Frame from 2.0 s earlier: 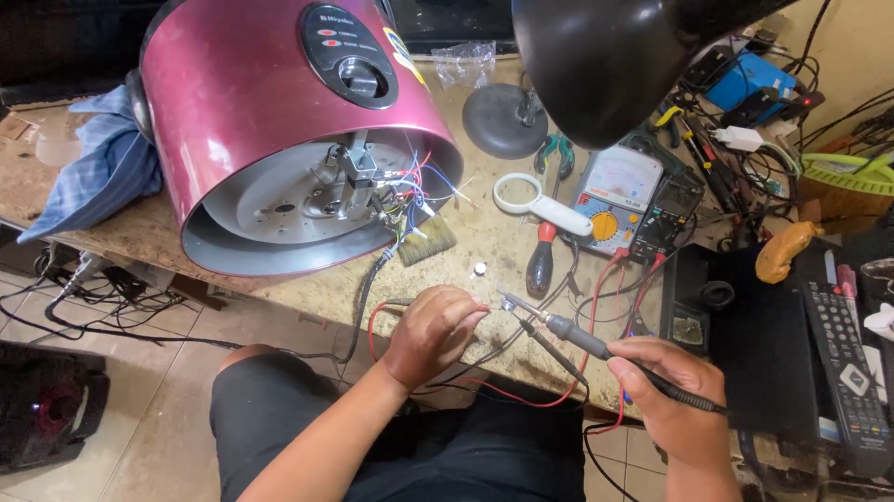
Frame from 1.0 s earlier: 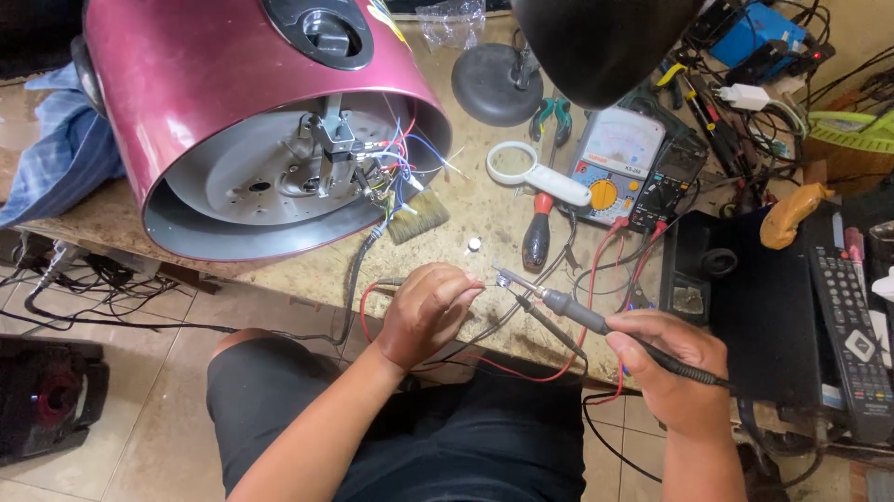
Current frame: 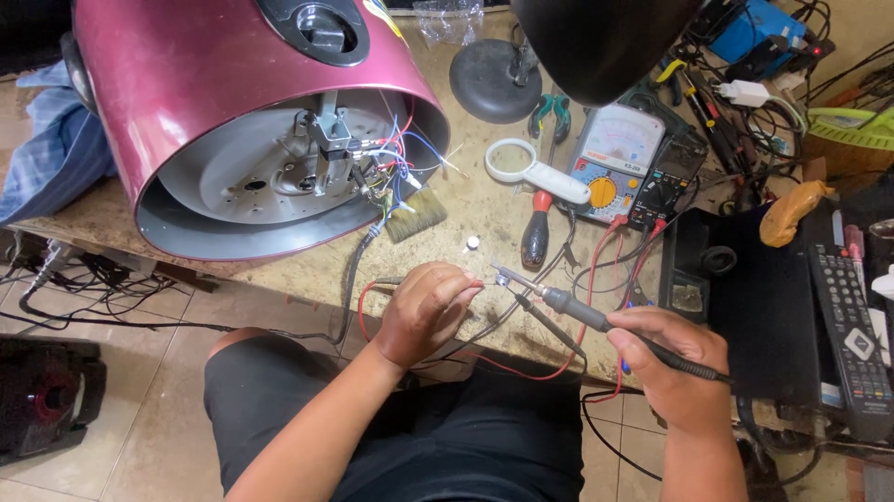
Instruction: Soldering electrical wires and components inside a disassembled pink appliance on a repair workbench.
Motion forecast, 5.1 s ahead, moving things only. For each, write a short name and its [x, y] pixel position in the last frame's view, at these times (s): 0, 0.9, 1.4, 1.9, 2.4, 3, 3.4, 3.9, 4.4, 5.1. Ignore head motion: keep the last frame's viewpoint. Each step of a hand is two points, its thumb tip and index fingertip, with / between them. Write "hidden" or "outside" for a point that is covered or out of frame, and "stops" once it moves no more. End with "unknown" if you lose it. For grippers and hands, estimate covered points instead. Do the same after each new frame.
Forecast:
grey and black soldering iron: [591, 318] [594, 316] [594, 318] [595, 317] [595, 319] [593, 316] [595, 317] [592, 324] [582, 343] [591, 318]
right hand: [616, 337]/[614, 320] [617, 337]/[618, 316] [615, 335]/[615, 317] [616, 335]/[616, 318] [616, 337]/[615, 318] [615, 333]/[616, 316] [614, 337]/[616, 317] [608, 350]/[612, 328] [593, 370]/[601, 351] [603, 343]/[611, 326]

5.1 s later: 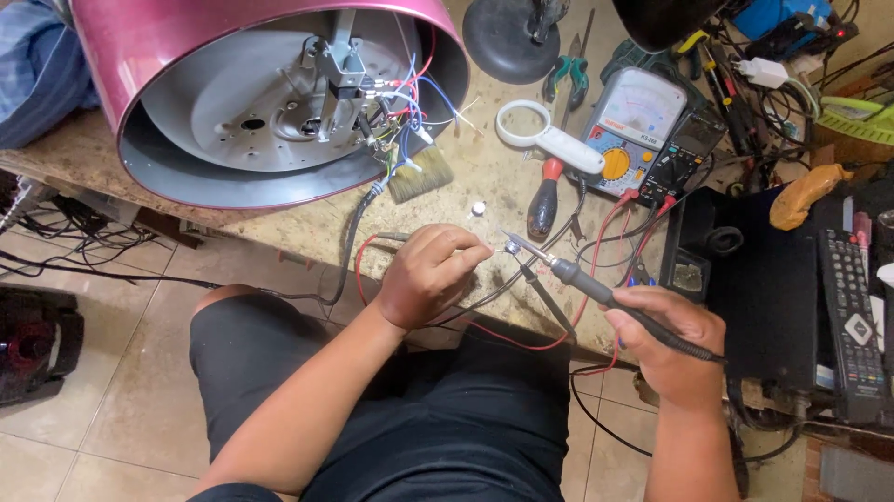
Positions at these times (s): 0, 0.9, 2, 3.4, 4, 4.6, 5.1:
grey and black soldering iron: [596, 291] [597, 291] [594, 294] [596, 294] [622, 286] [761, 332] [751, 288]
right hand: [607, 317]/[617, 300] [608, 312]/[621, 293] [608, 321]/[612, 302] [607, 322]/[616, 307] [627, 312]/[641, 293] [760, 341]/[770, 336] [739, 272]/[747, 268]

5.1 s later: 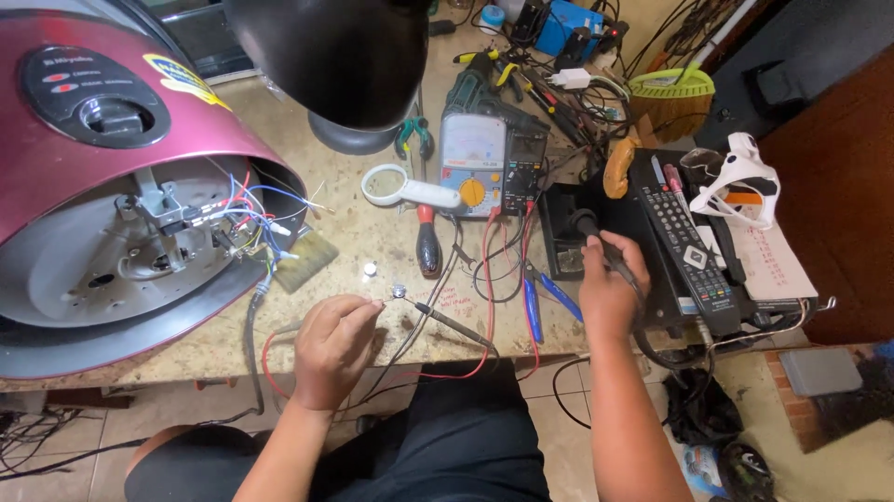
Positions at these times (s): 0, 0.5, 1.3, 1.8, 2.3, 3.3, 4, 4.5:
red multimeter test probe: [339, 317] [338, 316] [324, 313] stops
left hand: [378, 314]/[382, 305] [383, 314]/[382, 304] [366, 314]/[365, 303] stops
right hand: [592, 243]/[598, 236] [570, 269]/[595, 250] [503, 298]/[501, 291] [502, 299]/[498, 294] stops

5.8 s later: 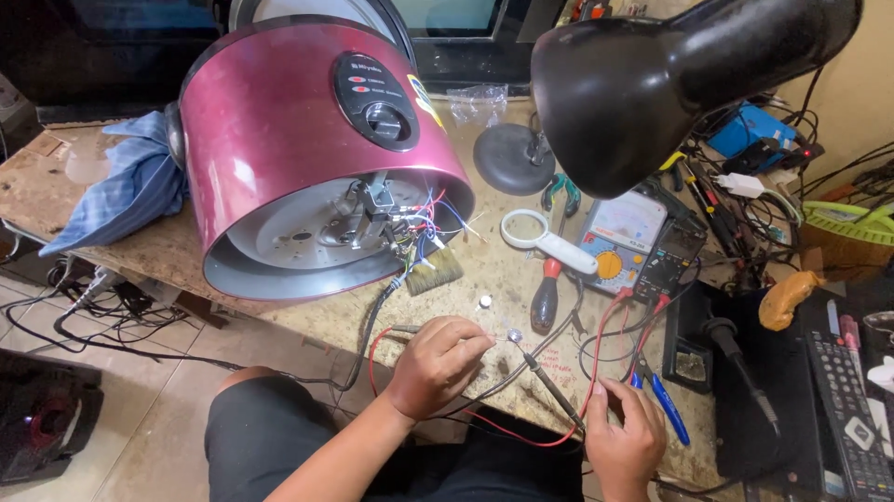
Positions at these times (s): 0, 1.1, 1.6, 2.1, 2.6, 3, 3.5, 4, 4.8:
left hand: [483, 348]/[490, 341] [484, 348]/[489, 340] [484, 350]/[489, 342] [483, 348]/[489, 342] [480, 348]/[489, 340] [474, 340]/[480, 333] [477, 337]/[476, 332] [482, 336]/[479, 325] [485, 332]/[482, 325]
right hand: [603, 389]/[602, 381] [603, 390]/[600, 382] [601, 390]/[600, 384] [600, 389]/[599, 383] [601, 388]/[598, 382] [615, 385]/[613, 376] [603, 239]/[602, 233] [605, 234]/[604, 240] [599, 242]/[595, 246]

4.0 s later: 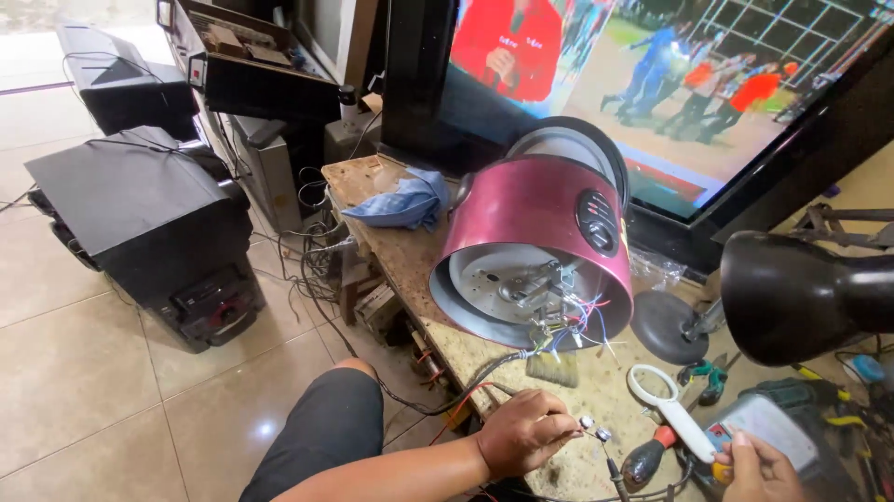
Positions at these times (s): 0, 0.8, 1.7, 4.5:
right hand: [735, 433]/[731, 440] [725, 435]/[718, 439] [740, 451]/[731, 449] [710, 432]/[703, 437]

